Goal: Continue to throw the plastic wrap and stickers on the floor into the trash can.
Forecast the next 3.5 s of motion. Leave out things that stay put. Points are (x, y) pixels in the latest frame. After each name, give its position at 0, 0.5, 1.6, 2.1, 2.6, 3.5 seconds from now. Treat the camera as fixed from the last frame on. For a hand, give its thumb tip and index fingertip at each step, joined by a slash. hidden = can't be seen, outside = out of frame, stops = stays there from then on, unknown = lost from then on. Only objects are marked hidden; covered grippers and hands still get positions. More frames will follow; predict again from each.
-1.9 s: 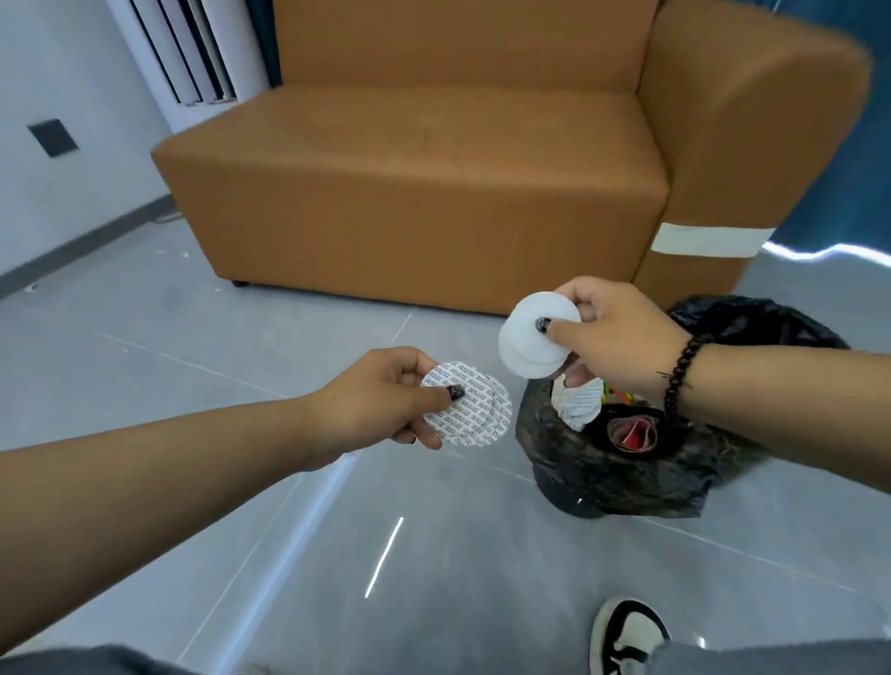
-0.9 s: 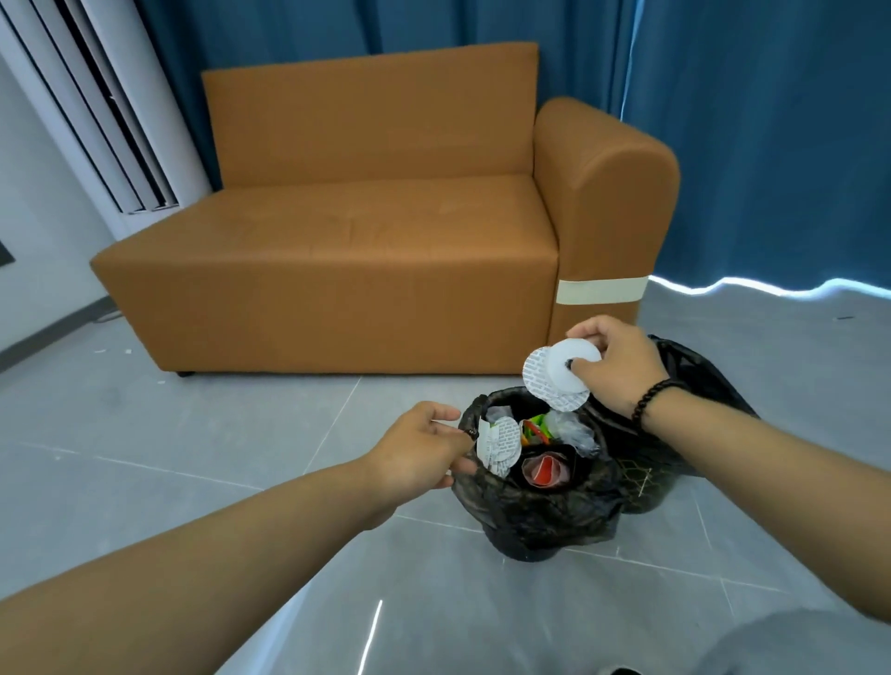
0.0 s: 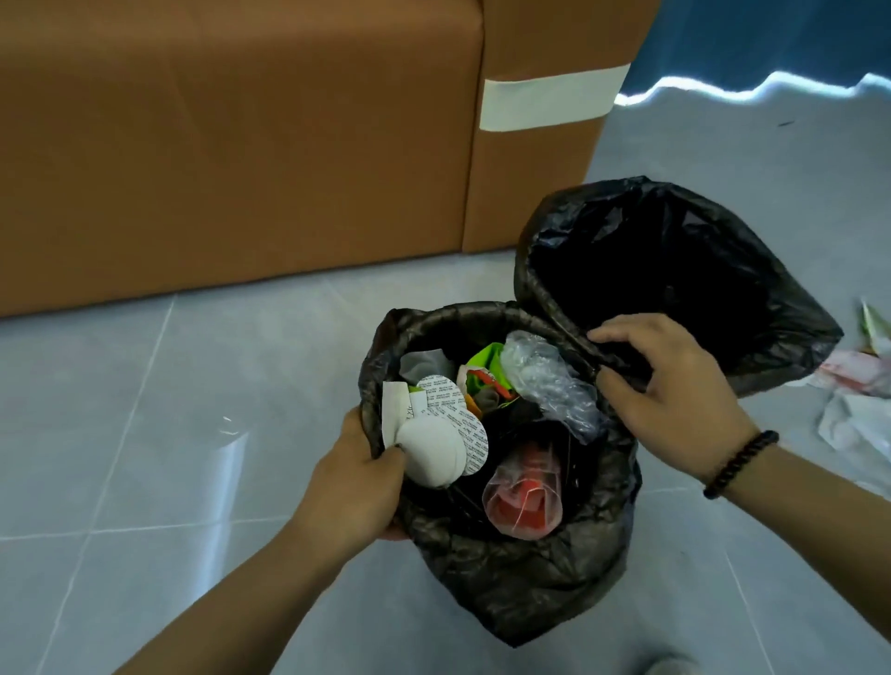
white round stickers: (430, 451) (380, 516) outside outside outside outside
printed round stickers: (466, 434) (424, 500) outside outside outside outside
black-lined trash can filled with rubbish: (498, 459) (448, 502) outside outside outside outside
empty black-lined trash can with gold pattern: (668, 285) (637, 272) (592, 229) stops
left hand: (394, 451)/(390, 400) (342, 515)/(338, 472) outside outside outside outside
right hand: (598, 374)/(590, 333) (559, 332)/(539, 315) outside outside outside outside

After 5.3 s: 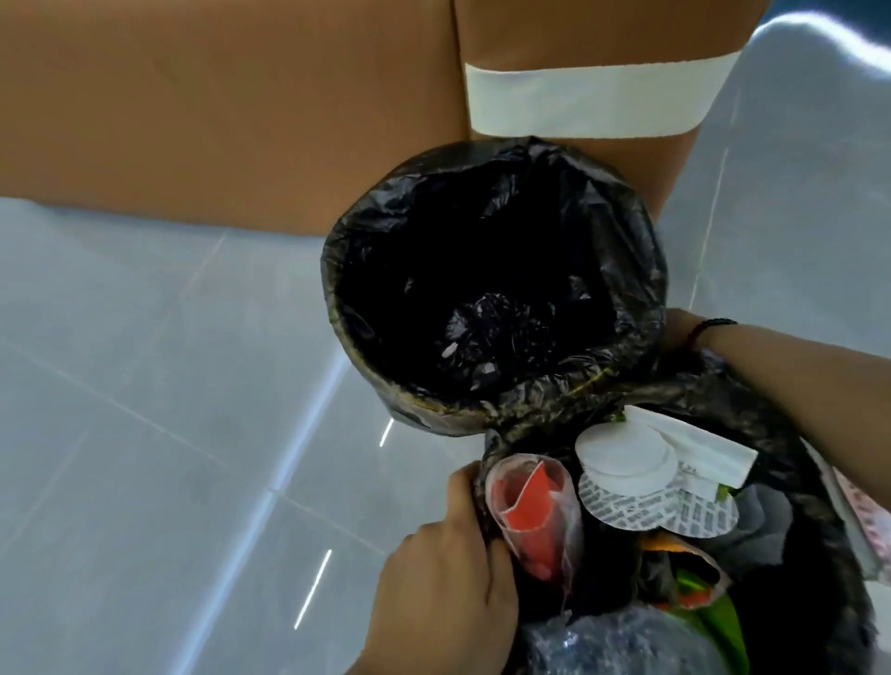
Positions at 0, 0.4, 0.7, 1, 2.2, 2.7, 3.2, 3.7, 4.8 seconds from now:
white round stickers: (625, 457) (632, 458) (653, 459) (719, 468) hidden hidden hidden hidden hidden
printed round stickers: (633, 507) (637, 505) (654, 499) (728, 503) hidden hidden hidden hidden hidden
black-lined trash can filled with rubbish: (675, 543) (670, 523) (666, 545) (700, 531) (668, 603) stops
left hand: (499, 531)/(491, 463) (509, 518)/(510, 472) (521, 504)/(526, 482) (581, 545)/(571, 514) outside outside outside unknown

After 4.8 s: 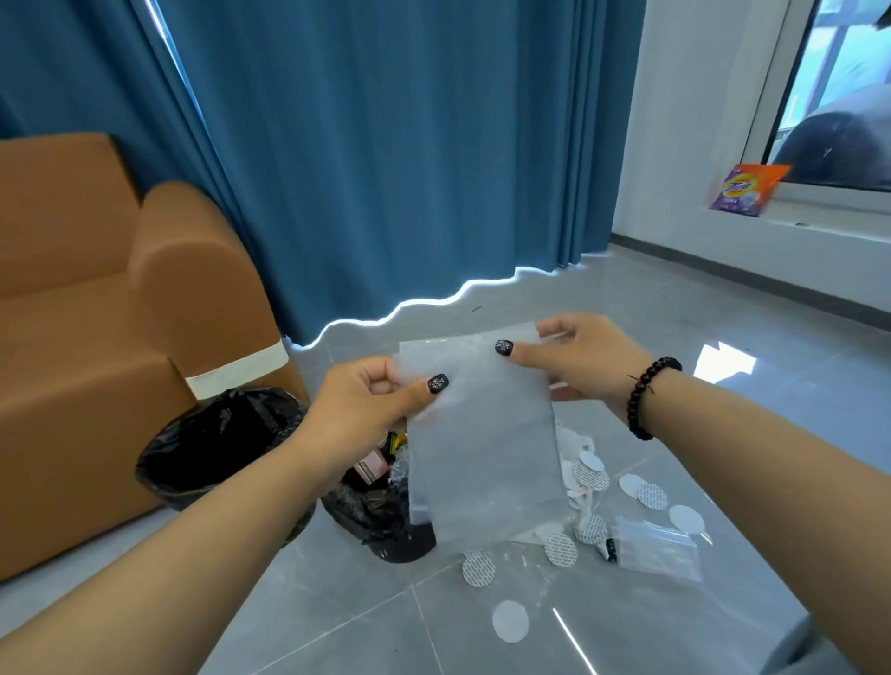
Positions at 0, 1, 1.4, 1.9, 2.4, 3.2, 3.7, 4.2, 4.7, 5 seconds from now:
large frosted plastic bag: (482, 434) (460, 467) (457, 457) (447, 446) (452, 448) (443, 446) (441, 442) (444, 434) (449, 427) (448, 420)
left hand: (439, 383)/(429, 390) (371, 380)/(410, 382) (399, 391)/(409, 372) (404, 391)/(406, 369) (398, 374)/(420, 389) (397, 377)/(409, 389) (402, 393)/(412, 381) (405, 394)/(415, 395) (408, 408)/(416, 402) (410, 413)/(418, 403)
right hand: (498, 349)/(513, 349) (509, 369)/(486, 380) (498, 390)/(482, 379) (482, 386)/(479, 369) (492, 395)/(475, 387) (483, 390)/(470, 386) (475, 405)/(469, 392) stops

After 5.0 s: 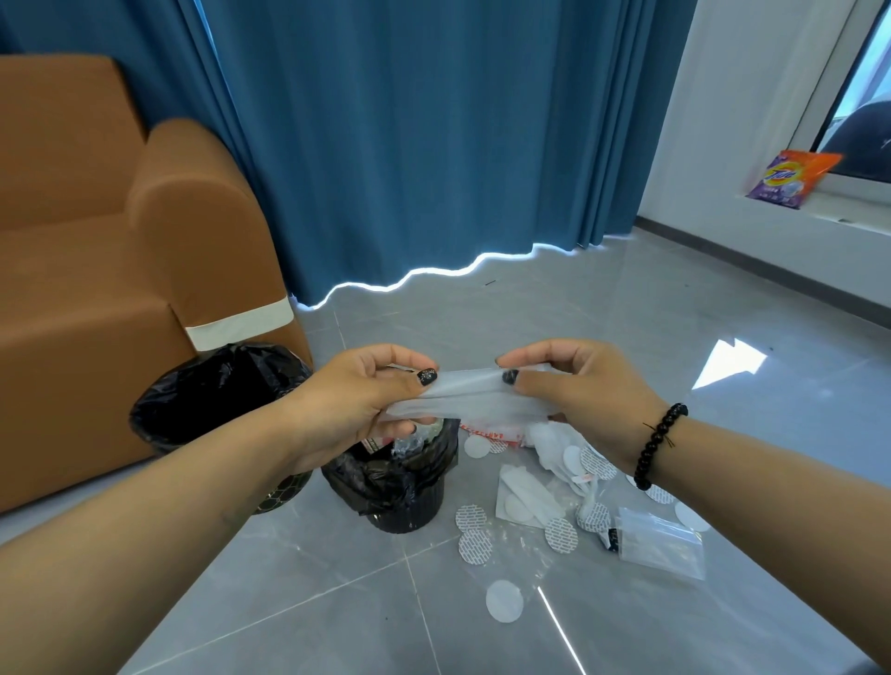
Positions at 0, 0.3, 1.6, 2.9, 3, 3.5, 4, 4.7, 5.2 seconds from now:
black-lined trash can filled with rubbish: (393, 473) (393, 473) (396, 437) (434, 480) (432, 481) (420, 471) stops
large frosted plastic bag: (468, 395) (469, 395) (410, 382) (453, 439) (455, 438) stops
left hand: (429, 385)/(437, 375) (432, 383)/(441, 381) (347, 431)/(328, 439) (370, 486)/(364, 476) (369, 486)/(360, 477) (392, 444)/(382, 433) (500, 498)/(501, 467) (518, 510)/(532, 492) (497, 503)/(500, 492)
right hand: (505, 378)/(497, 370) (506, 390)/(498, 379) (418, 351)/(423, 334) (464, 435)/(452, 434) (467, 439)/(451, 424) (504, 447)/(492, 446) (636, 489)/(642, 475) (626, 556)/(623, 539) (643, 612)/(637, 545)

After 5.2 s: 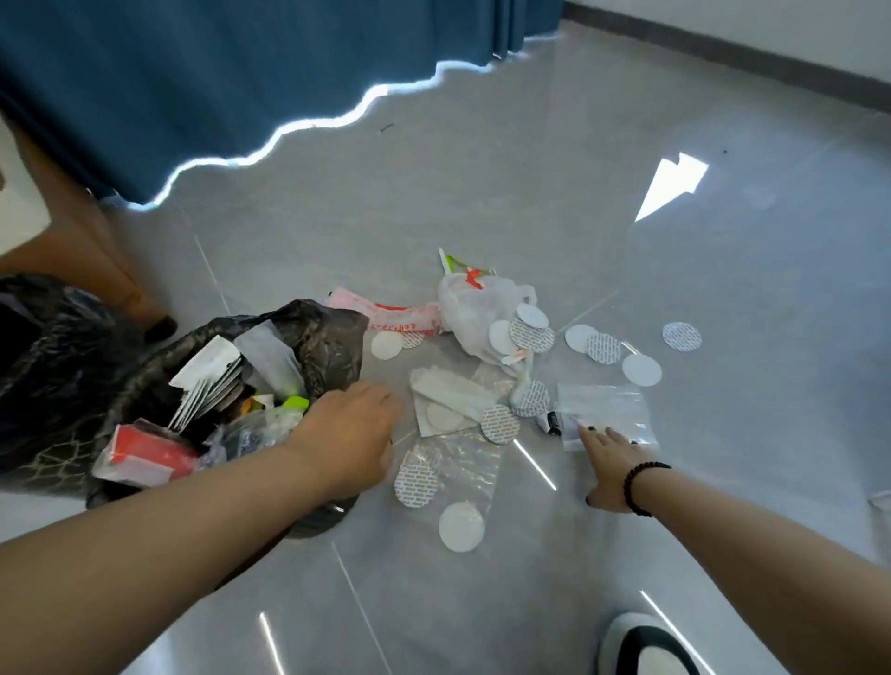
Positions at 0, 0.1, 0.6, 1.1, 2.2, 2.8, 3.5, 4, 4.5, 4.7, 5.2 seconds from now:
small clear zip bag: (606, 415) (593, 430) (597, 486) (512, 575) (439, 599) (431, 598) (423, 596) (415, 588) (332, 491) (183, 416) (128, 410)
left hand: (387, 434)/(395, 414) (374, 430)/(385, 404) (404, 556)/(425, 518) (401, 556)/(403, 489) (354, 578)/(383, 555) (361, 584)/(376, 570) (368, 589)/(382, 567) (357, 588)/(366, 584) (293, 494)/(273, 446) (158, 403)/(108, 378) (136, 387)/(127, 364)
right hand: (590, 497)/(581, 422) (591, 508)/(568, 439) (574, 537)/(542, 511) (518, 527)/(499, 506) (503, 586)/(469, 560) (498, 576)/(473, 566) (487, 573)/(473, 581) (477, 601)/(464, 580) (417, 516)/(387, 504) (404, 488)/(358, 488) (385, 487)/(352, 486)

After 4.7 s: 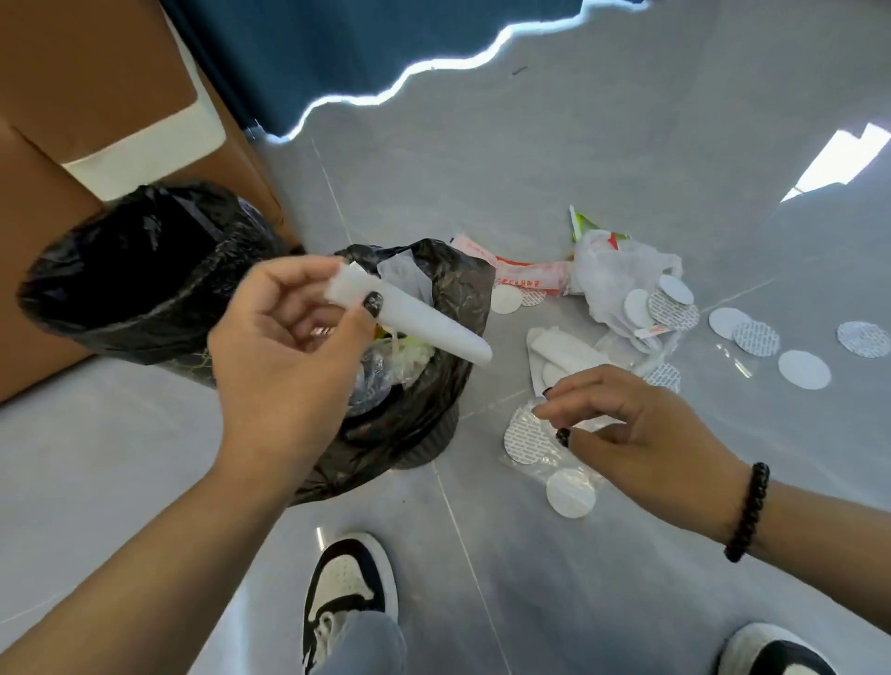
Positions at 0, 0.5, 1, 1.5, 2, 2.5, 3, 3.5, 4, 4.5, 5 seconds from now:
small clear zip bag: (409, 315) (341, 308) (372, 330) (380, 336) (372, 342) stops
crinkled transparent plastic wrap: (550, 448) (550, 448) (550, 448) (550, 448) (550, 448) (550, 448) (566, 442) (565, 452) (567, 449) (573, 451) (577, 459)
left hand: (369, 302)/(340, 268) (329, 289)/(323, 266) (353, 321)/(346, 333) (388, 372)/(378, 376) (427, 381)/(427, 350) (423, 394)/(436, 368) (444, 424)/(459, 403) (462, 446)/(476, 433) (498, 495)/(511, 474) (490, 517)/(509, 495) (510, 471)/(543, 434)
right hand: (569, 435)/(534, 423) (544, 430)/(519, 422) (551, 452)/(527, 445) (592, 464)/(571, 458) (637, 439)/(615, 420) (592, 559)/(551, 474) (619, 522)/(594, 492) (621, 518)/(607, 505) (629, 529)/(603, 515) (607, 523)/(603, 473) (609, 517)/(608, 479)

